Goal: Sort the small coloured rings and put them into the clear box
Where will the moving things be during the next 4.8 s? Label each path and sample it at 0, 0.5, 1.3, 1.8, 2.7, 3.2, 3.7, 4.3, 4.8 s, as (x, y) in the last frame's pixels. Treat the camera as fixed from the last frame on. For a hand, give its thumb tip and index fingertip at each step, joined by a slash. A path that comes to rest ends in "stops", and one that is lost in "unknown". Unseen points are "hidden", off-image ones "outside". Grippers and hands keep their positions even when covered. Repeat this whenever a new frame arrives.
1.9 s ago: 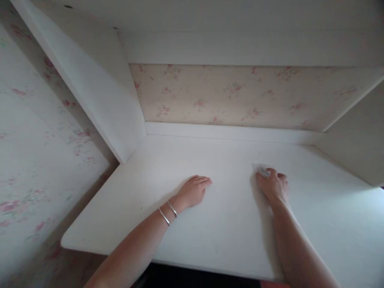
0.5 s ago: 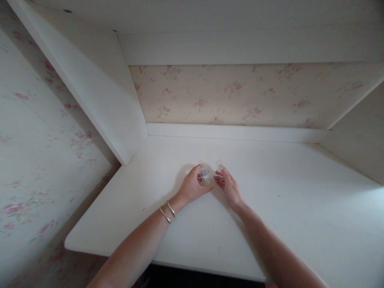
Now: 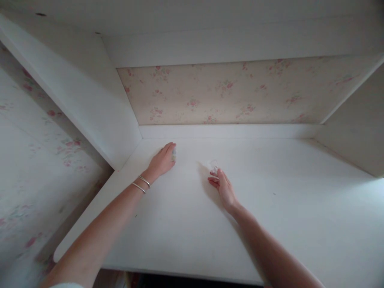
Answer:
small clear plastic box: (213, 169) (209, 168) (203, 175) (201, 179) (200, 178) (202, 180) (204, 189) (207, 183) (208, 179)
left hand: (173, 160)/(176, 145) (166, 156)/(179, 147) (209, 189)/(198, 167) (202, 191)/(199, 169) (204, 188)/(195, 167) (205, 192)/(197, 169) (198, 177)/(203, 176) (203, 181)/(202, 173) (205, 182)/(209, 181)
right hand: (220, 171)/(211, 170) (214, 174)/(212, 167) (204, 181)/(208, 168) (202, 186)/(206, 170) (209, 176)/(205, 172) (211, 175)/(206, 172) (210, 176)/(205, 179) (216, 172)/(211, 172) (217, 172)/(213, 170)

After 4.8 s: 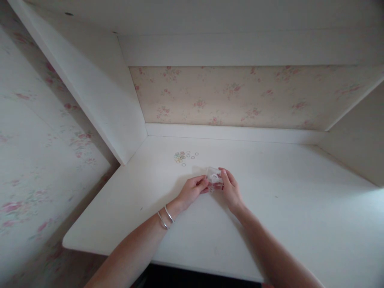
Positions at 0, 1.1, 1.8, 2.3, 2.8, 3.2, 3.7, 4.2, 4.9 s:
small clear plastic box: (214, 178) (210, 187) (208, 172) (209, 172) (272, 175) (274, 177) (276, 173) stops
left hand: (211, 181)/(214, 180) (205, 174)/(207, 180) (206, 175)/(207, 180) (206, 176)/(208, 180) (207, 180)/(209, 181) (207, 183)/(208, 182) (195, 160)/(188, 152) (186, 151)/(184, 147) (198, 156)/(191, 146)
right hand: (223, 171)/(218, 170) (218, 174)/(210, 176) (217, 175)/(211, 175) (219, 174)/(213, 173) (283, 171)/(277, 176) (287, 181)/(285, 181) (238, 170)/(236, 168) (219, 181)/(214, 180) (217, 182)/(211, 180)

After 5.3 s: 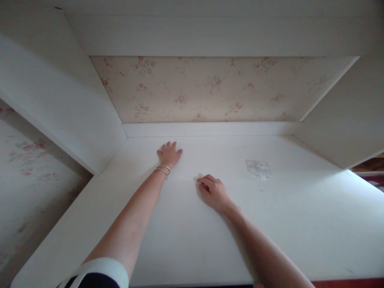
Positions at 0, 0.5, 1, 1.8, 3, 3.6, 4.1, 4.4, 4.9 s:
bunch of small coloured rings: hidden (168, 155) hidden hidden (159, 155) (180, 163) (201, 171) stops
left hand: (181, 150)/(175, 143) (166, 149)/(167, 149) (178, 156)/(171, 149) (166, 156)/(168, 156) (156, 147)/(158, 148) (181, 153)/(181, 154) (197, 151)/(205, 158) (184, 152)/(186, 155) (195, 168)/(199, 166)
right hand: (201, 185)/(196, 182) (201, 186)/(196, 182) (201, 186)/(196, 182) (201, 186)/(195, 183) (200, 186)/(195, 186) (200, 186)/(196, 186) (202, 187)/(198, 189) stops

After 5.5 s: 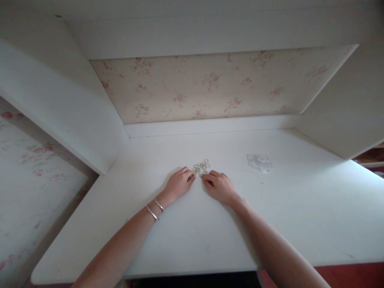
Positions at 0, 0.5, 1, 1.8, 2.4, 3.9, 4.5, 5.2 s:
small yellow ring: hidden hidden hidden (192, 172) hidden hidden hidden (192, 192)
small yellow ring: hidden hidden hidden hidden (191, 175) (191, 192) stops
left hand: (195, 176)/(197, 177) (193, 177)/(196, 175) (193, 175)/(195, 175) (190, 172)/(191, 174) (187, 186)/(188, 188) (186, 181)/(187, 182) (186, 182)/(187, 182) (191, 171)/(192, 171)
right hand: (206, 180)/(201, 178) (206, 177)/(203, 172) (206, 176)/(203, 178) (204, 178)/(202, 181) (204, 180)/(202, 182) (195, 190)/(192, 194) (195, 193)/(192, 196) (207, 175)/(204, 176)

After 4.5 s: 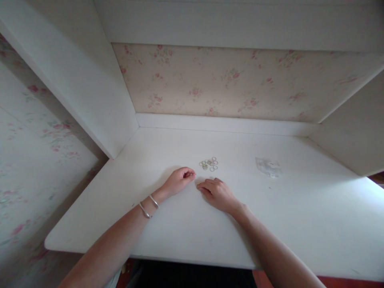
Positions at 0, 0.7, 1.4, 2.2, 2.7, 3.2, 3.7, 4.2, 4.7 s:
left hand: (195, 176)/(195, 176) (200, 166)/(201, 166) (201, 168)/(200, 170) (200, 187)/(200, 190) (196, 177)/(196, 178) (196, 178)/(197, 180) (195, 176)/(196, 178) (195, 177)/(195, 179) (199, 175)/(199, 177)
right hand: (203, 188)/(199, 190) (216, 172)/(212, 173) (216, 173)/(212, 173) (214, 173)/(210, 173) (209, 170)/(206, 166) (210, 170)/(207, 169) (206, 181)/(204, 182) (202, 189)/(199, 190) (216, 174)/(212, 173)

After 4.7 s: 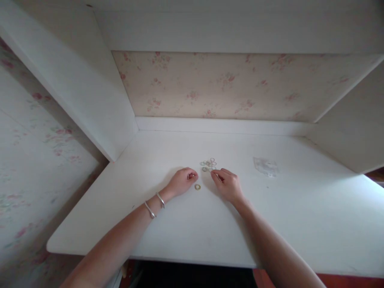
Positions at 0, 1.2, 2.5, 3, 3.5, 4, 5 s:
small yellow ring: hidden (202, 166) (198, 188) stops
small green ring: (205, 169) (205, 169) (205, 169) (204, 169) (205, 169) (208, 179) (204, 187)
left hand: (197, 176)/(198, 178) (203, 166)/(202, 169) (199, 188)/(200, 189) (195, 176)/(195, 175) stops
right hand: (214, 174)/(210, 174) (219, 171)/(214, 171) (215, 173)/(211, 173) (208, 172)/(205, 171) (208, 170)/(206, 171) (211, 181)/(208, 180) (208, 189)/(205, 191)

